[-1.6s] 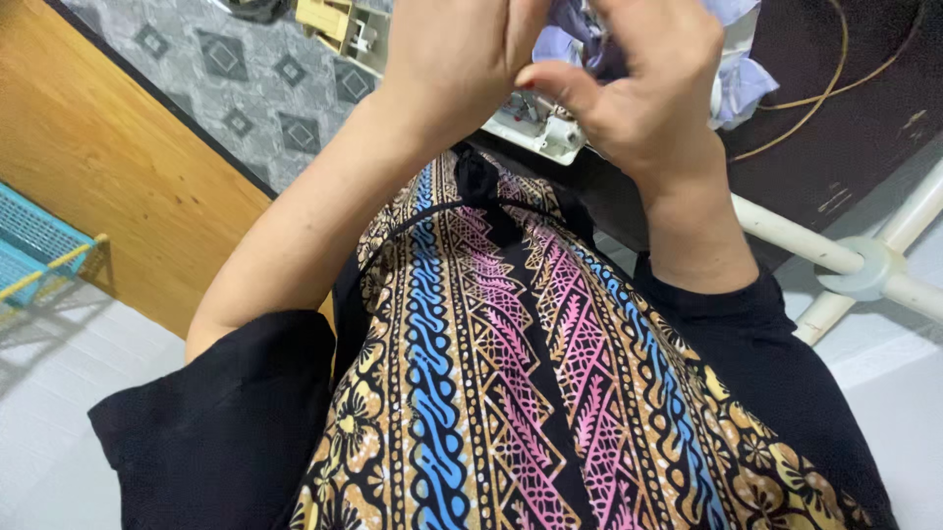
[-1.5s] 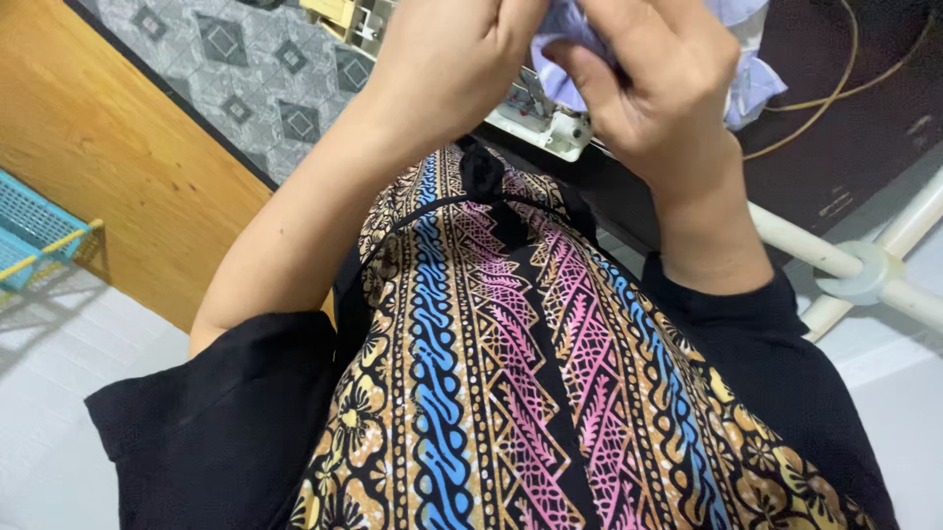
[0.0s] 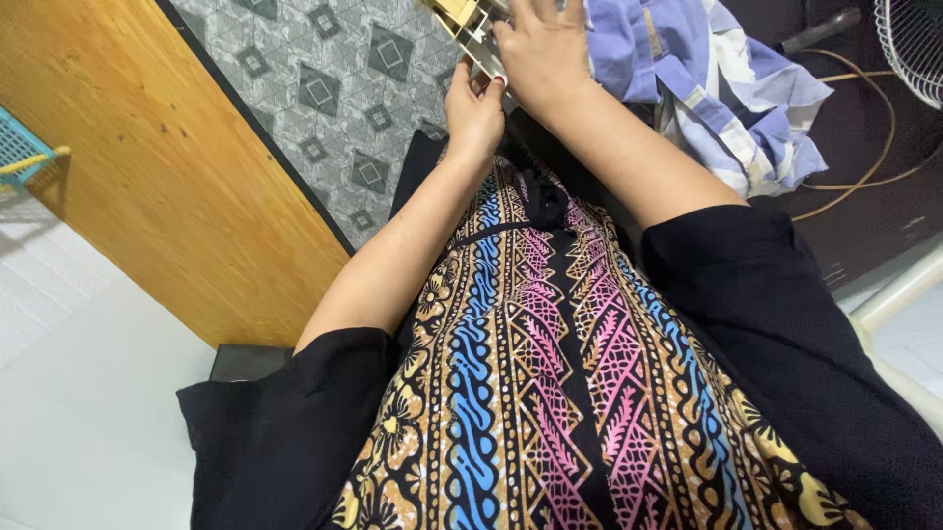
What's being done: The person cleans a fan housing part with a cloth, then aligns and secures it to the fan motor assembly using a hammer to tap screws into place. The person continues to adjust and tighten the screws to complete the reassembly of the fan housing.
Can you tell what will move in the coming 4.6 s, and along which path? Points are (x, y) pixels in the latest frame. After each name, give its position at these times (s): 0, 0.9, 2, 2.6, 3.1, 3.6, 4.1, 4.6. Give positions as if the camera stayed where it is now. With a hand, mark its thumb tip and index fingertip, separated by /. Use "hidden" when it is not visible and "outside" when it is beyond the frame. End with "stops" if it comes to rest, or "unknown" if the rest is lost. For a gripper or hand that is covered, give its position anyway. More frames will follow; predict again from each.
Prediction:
purple and white cloth: (700, 91) (698, 86) (699, 80) (697, 81) (705, 80) (702, 91) (702, 75) (710, 70)
left hand: (498, 78)/(480, 48) (500, 75)/(482, 46) (496, 67)/(480, 46) (501, 74)/(483, 45) (504, 78)/(483, 45) (502, 82)/(473, 42) (473, 54)/outside (471, 50)/outside
right hand: (510, 43)/(506, 25) (503, 43)/(510, 41) (489, 67)/(487, 62) (491, 58)/(483, 52) (504, 69)/(499, 62) (499, 63)/(504, 56) (494, 42)/(496, 41) (491, 51)/(498, 49)

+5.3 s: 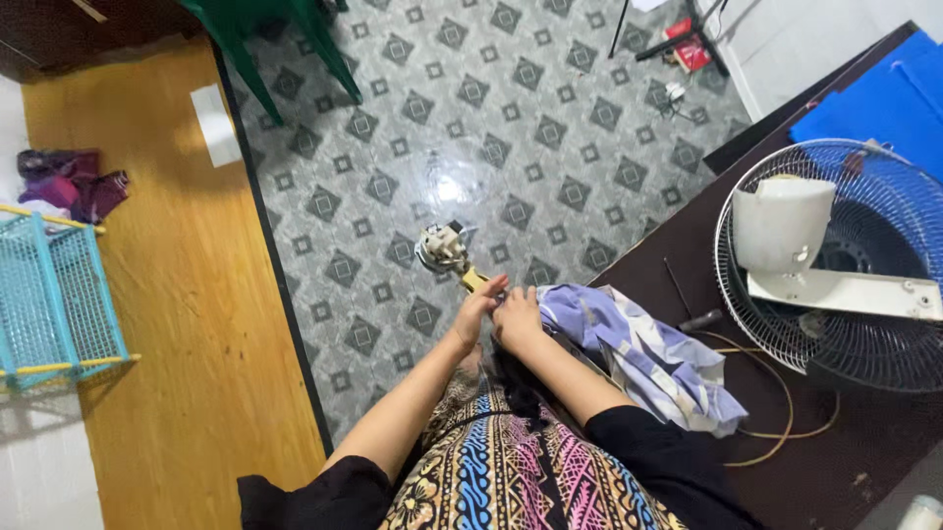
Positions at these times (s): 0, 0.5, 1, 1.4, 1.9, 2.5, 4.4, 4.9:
purple and white cloth: (645, 353) (640, 332) (644, 330) (644, 327) (646, 334) (664, 334) (765, 394) (765, 394)
left hand: (491, 300)/(504, 275) (504, 281)/(516, 265) (504, 275)/(515, 263) (503, 271)/(516, 263) (500, 266)/(511, 262) (518, 254)/(524, 250) (610, 298)/(618, 291) (517, 262)/(522, 255)
right hand: (498, 325)/(502, 314) (501, 309)/(503, 295) (506, 301)/(511, 290) (506, 301)/(509, 294) (533, 287)/(521, 282) (562, 276)/(551, 256) (806, 266)/(816, 261) (817, 279)/(820, 269)

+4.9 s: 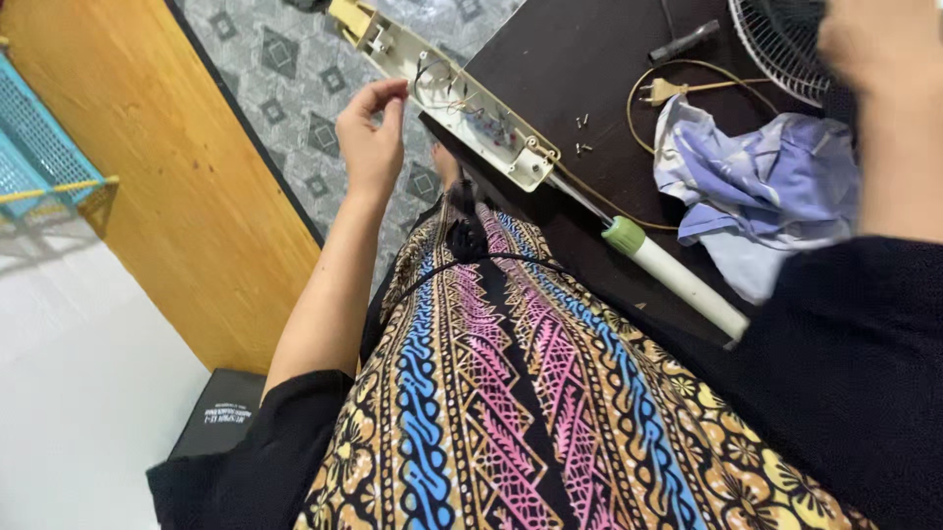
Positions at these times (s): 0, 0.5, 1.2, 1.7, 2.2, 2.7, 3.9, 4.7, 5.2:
purple and white cloth: (759, 184) (759, 184) (759, 184) (759, 184) (759, 184) (759, 184) (759, 184) (770, 242) (398, 82)
long yellow and white fan housing cover: hidden (421, 98) (318, 97) (345, 89) (447, 133) (452, 173) (476, 137) (326, 78) (388, 57)
left hand: (396, 99)/(402, 87) (418, 168)/(415, 107) (316, 112)/(330, 96) (366, 159)/(374, 145) (273, 91)/(296, 75) (342, 177)/(369, 164) unknown
right hand: (840, 28)/(848, 11) (429, 96)/(378, 35) (406, 116)/(409, 93) (397, 216)/(395, 128) (462, 248)/(468, 167) (503, 213)/(517, 179) (477, 226)/(515, 169) (735, 232)/(794, 261) (286, 155)/(291, 132)

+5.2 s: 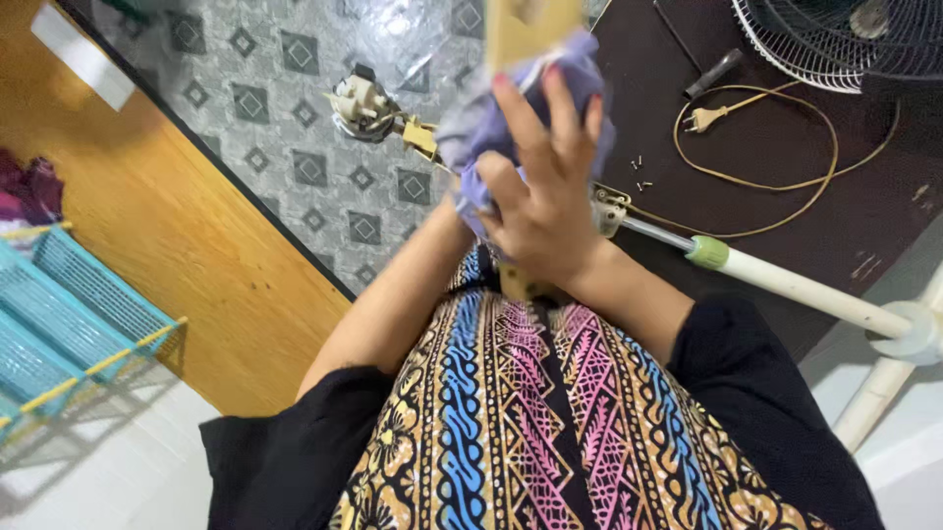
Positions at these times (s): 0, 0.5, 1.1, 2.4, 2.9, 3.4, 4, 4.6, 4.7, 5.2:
purple and white cloth: (508, 132) (557, 137) (725, 207) (785, 81) (852, 28) (858, 302) (652, 292) (756, 228) (745, 211) (759, 217)
long yellow and white fan housing cover: (530, 103) (543, 216) (555, 209) (585, 165) (542, 128) (432, 84) (494, 128) (561, 203) (563, 217) (571, 214)
left hand: (490, 103)/(544, 82) (525, 156)/(575, 152) (541, 142)/(609, 164) (578, 92)/(623, 118) (541, 72)/(595, 80) (375, 48)/(460, 40) (506, 177)/(524, 94) (600, 241)/(578, 163) (607, 244)/(587, 167) (629, 244)/(611, 174)
right hand: (484, 192)/(501, 167) (532, 56)/(564, 5) (670, 160)/(680, 152) (631, 63)/(631, 29) (807, 51)/outside (811, 380)/(842, 340) (691, 266)/(704, 235) (636, 214)/(626, 198) (637, 214)/(626, 202) (637, 200)/(641, 179)

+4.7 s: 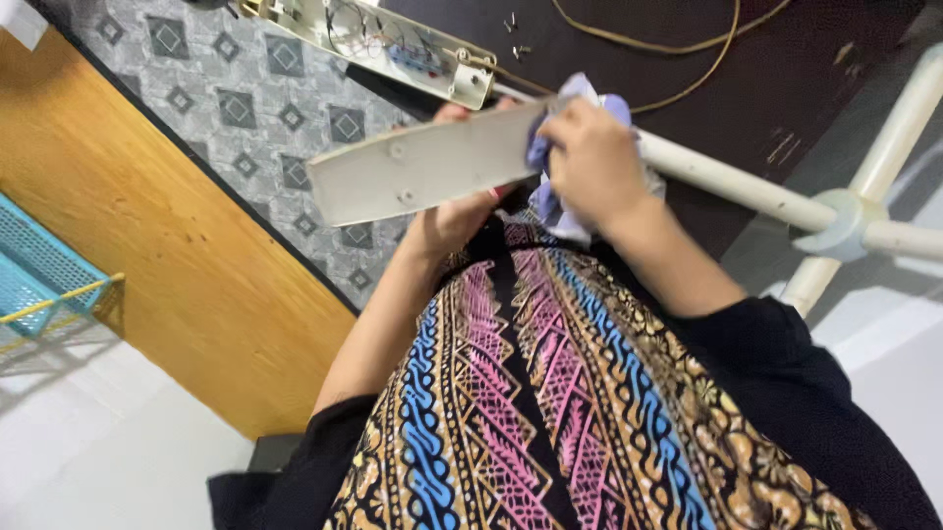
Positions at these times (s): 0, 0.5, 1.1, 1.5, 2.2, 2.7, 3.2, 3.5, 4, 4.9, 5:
purple and white cloth: (589, 147) (606, 149) (619, 157) (570, 141) (545, 163) (670, 127) (603, 152) (619, 150) (619, 156) (619, 144) (603, 146)
long yellow and white fan housing cover: (442, 159) (457, 154) (414, 108) (413, 113) (352, 108) (473, 111) (529, 137) (522, 139) (524, 129) (533, 113) (538, 108)
left hand: (493, 186)/(464, 96) (521, 184)/(497, 104) (406, 107)/(412, 76) (397, 114)/(418, 100) (448, 135)/(452, 127) (469, 158)/(497, 126) (501, 126)/(543, 143) (477, 110)/(528, 124) (440, 193)/(444, 145) (461, 179)/(452, 138) (463, 178)/(454, 135)
right hand: (527, 150)/(514, 137) (530, 133)/(529, 108) (637, 139)/(643, 98) (534, 109)/(539, 61) (522, 99)/(501, 73) (725, 93)/(729, 40) (565, 93)/(586, 64) (551, 105)/(549, 89) (557, 114)/(573, 75) (523, 127)/(507, 113) (513, 140)/(497, 124)

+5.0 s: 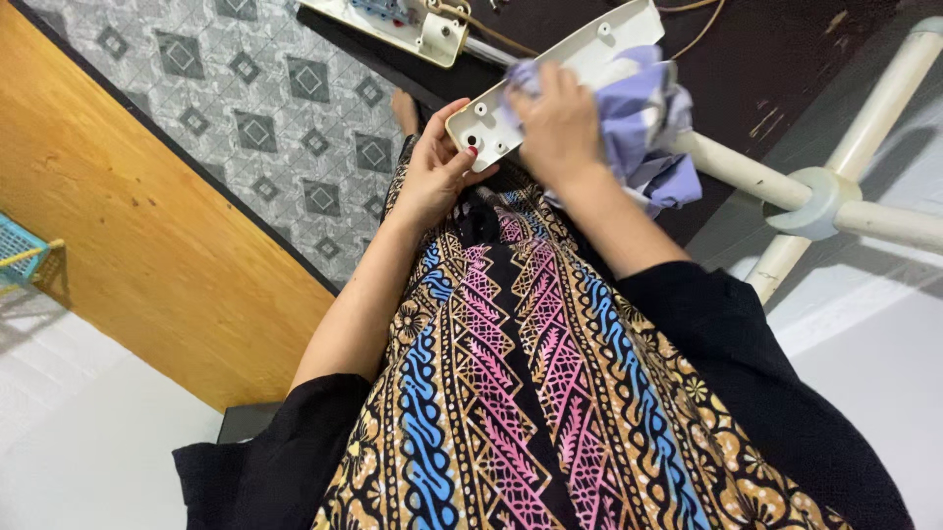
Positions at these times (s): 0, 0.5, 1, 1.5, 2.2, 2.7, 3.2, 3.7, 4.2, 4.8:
purple and white cloth: (626, 125) (614, 142) (595, 145) (587, 146) (602, 133) (603, 147) (607, 151) (608, 156) (602, 151) (615, 160)
long yellow and white fan housing cover: (560, 81) (556, 85) (559, 79) (566, 68) (578, 46) (578, 46) (585, 45) (589, 48) (592, 58) (610, 35)
left hand: (476, 154)/(467, 106) (449, 132)/(461, 102) (449, 132)/(463, 103) (459, 137)/(468, 100) (470, 145)/(479, 114) (474, 142)/(486, 111) (477, 139)/(489, 110) (480, 132)/(493, 101) (464, 123)/(489, 113) (498, 111)/(530, 98)
right hand: (531, 114)/(514, 96) (512, 168)/(484, 143) (493, 158)/(495, 127) (483, 139)/(485, 116) (495, 138)/(492, 124) (496, 142)/(489, 123) (496, 136)/(499, 117) (501, 145)/(492, 117) (494, 148)/(481, 126) (510, 143)/(510, 125)

